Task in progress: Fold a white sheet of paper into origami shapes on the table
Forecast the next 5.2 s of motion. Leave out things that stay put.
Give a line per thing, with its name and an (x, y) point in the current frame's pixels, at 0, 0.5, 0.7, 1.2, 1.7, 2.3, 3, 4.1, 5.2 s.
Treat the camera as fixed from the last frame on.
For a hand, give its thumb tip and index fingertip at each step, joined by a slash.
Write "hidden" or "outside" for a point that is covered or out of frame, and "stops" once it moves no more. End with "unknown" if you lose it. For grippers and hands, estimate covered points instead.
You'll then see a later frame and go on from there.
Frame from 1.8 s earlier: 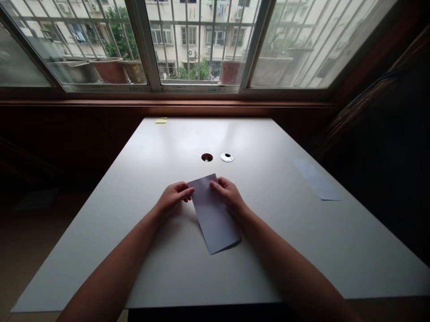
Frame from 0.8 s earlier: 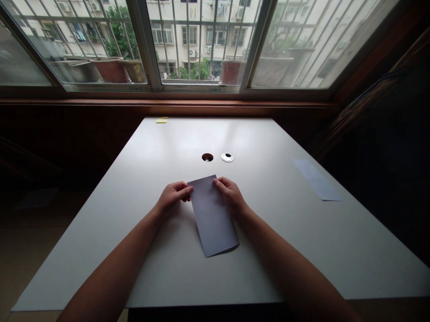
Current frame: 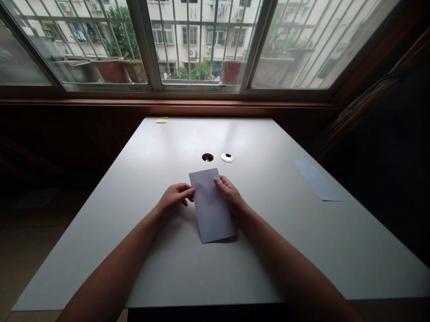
folded white paper sheet: (211, 206) (210, 207) (208, 206) (207, 203) (204, 199) (203, 198) (205, 189) (204, 190) (210, 209)
left hand: (196, 190)/(195, 195) (196, 191)/(194, 196) (196, 190)/(193, 195) (194, 188)/(190, 194) (191, 185)/(188, 191) (189, 184)/(187, 190) (193, 187)/(192, 189) (192, 186)/(192, 189) (199, 201)/(192, 205)

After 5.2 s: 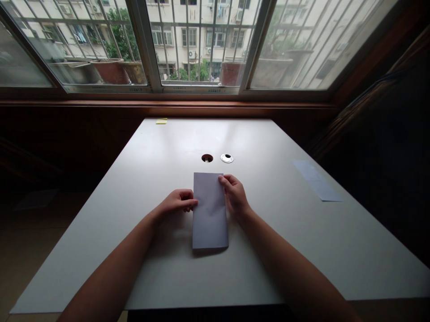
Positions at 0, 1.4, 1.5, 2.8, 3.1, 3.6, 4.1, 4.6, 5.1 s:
folded white paper sheet: (210, 210) (203, 199) (208, 179) (200, 183) (200, 184) (201, 185) (201, 192) (201, 189) (197, 190)
left hand: (199, 202)/(192, 206) (188, 185)/(186, 192) (185, 182)/(185, 187) (189, 185)/(189, 190) (190, 185)/(190, 191) (188, 186)/(188, 190) (181, 180)/(179, 185) (188, 186)/(188, 192) (183, 183)/(183, 190)
right hand: (222, 178)/(220, 181) (214, 188)/(210, 186) (215, 187)/(212, 185) (216, 182)/(212, 184) (217, 182)/(213, 185) (217, 181)/(215, 183) (214, 185)/(213, 188) (216, 183)/(215, 185) (212, 186)/(212, 189)

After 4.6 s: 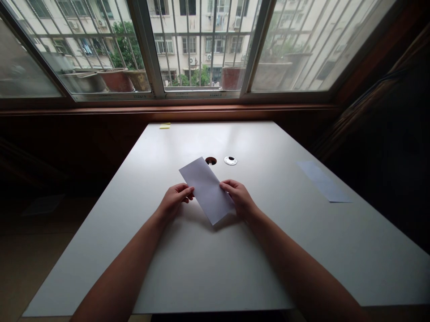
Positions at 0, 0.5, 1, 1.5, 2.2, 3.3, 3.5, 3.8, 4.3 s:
folded white paper sheet: (207, 191) (203, 191) (211, 179) (212, 180) (213, 179) (214, 178) (214, 180) (208, 191) (202, 201)
left hand: (194, 188)/(194, 193) (189, 185)/(189, 192) (205, 201)/(201, 205) (208, 202)/(203, 207) (207, 201)/(204, 207) (207, 200)/(204, 207) (207, 201)/(203, 208) (204, 197)/(202, 203) (195, 188)/(196, 188)
right hand: (221, 184)/(220, 187) (218, 188)/(217, 190) (226, 181)/(225, 183) (228, 182)/(227, 184) (226, 183)/(225, 184) (227, 181)/(224, 183) (228, 179)/(226, 183) (221, 184)/(221, 190) (213, 193)/(216, 198)

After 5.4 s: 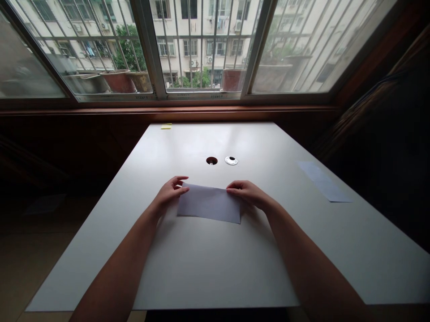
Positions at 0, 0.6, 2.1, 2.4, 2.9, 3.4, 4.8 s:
folded white paper sheet: (209, 203) (202, 227) (218, 201) (221, 196) (218, 185) (208, 179) (210, 188)
left hand: (190, 188)/(189, 179) (200, 206)/(202, 208) (196, 197)/(197, 201) (193, 195)/(194, 200) (190, 183)/(188, 181) (195, 185)/(189, 179) (196, 189)/(191, 179)
right hand: (228, 191)/(227, 193) (214, 195)/(212, 195) (234, 176)/(234, 180) (239, 174)/(239, 177) (240, 172)/(240, 175) (228, 176)/(231, 171) (232, 175)/(229, 171)

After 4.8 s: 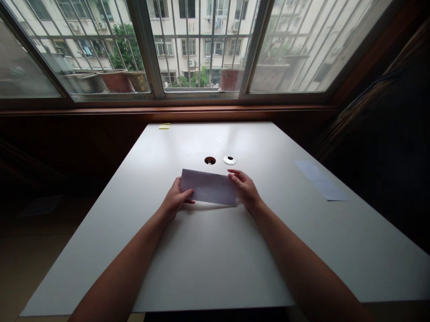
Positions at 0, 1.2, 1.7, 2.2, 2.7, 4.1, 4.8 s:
folded white paper sheet: (209, 188) (208, 212) (205, 211) (200, 200) (201, 198) (211, 203) (211, 194)
left hand: (195, 189)/(190, 179) (202, 195)/(203, 197) (195, 191)/(195, 195) (180, 184)/(181, 188) (182, 184)/(182, 187) (191, 193)/(193, 196) (183, 181)/(185, 178)
right hand: (231, 175)/(228, 171) (211, 197)/(208, 198) (216, 195)/(215, 198) (231, 184)/(229, 187) (227, 182)/(224, 184) (229, 179)/(228, 182) (233, 177)/(231, 179)

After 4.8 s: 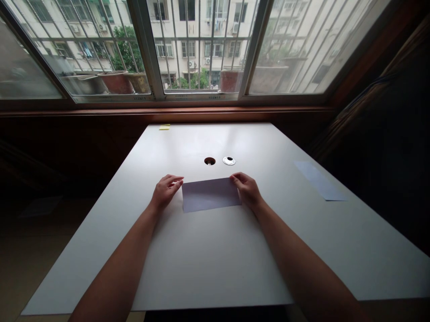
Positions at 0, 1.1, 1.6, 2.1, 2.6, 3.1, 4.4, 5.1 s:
folded white paper sheet: (210, 194) (196, 181) (208, 190) (203, 198) (206, 199) (205, 186) (208, 182) (206, 192)
left hand: (182, 182)/(185, 179) (180, 180)/(181, 181) (195, 190)/(194, 187) (194, 186)/(194, 188) (197, 191)/(194, 183) (198, 196)/(192, 183) (202, 198)/(204, 191) (196, 189)/(197, 181)
right hand: (232, 177)/(230, 180) (229, 180)/(229, 169) (218, 193)/(211, 186) (212, 201)/(205, 191) (211, 205)/(206, 198) (215, 198)/(213, 196) (214, 194)/(212, 194) (211, 197)/(207, 193)

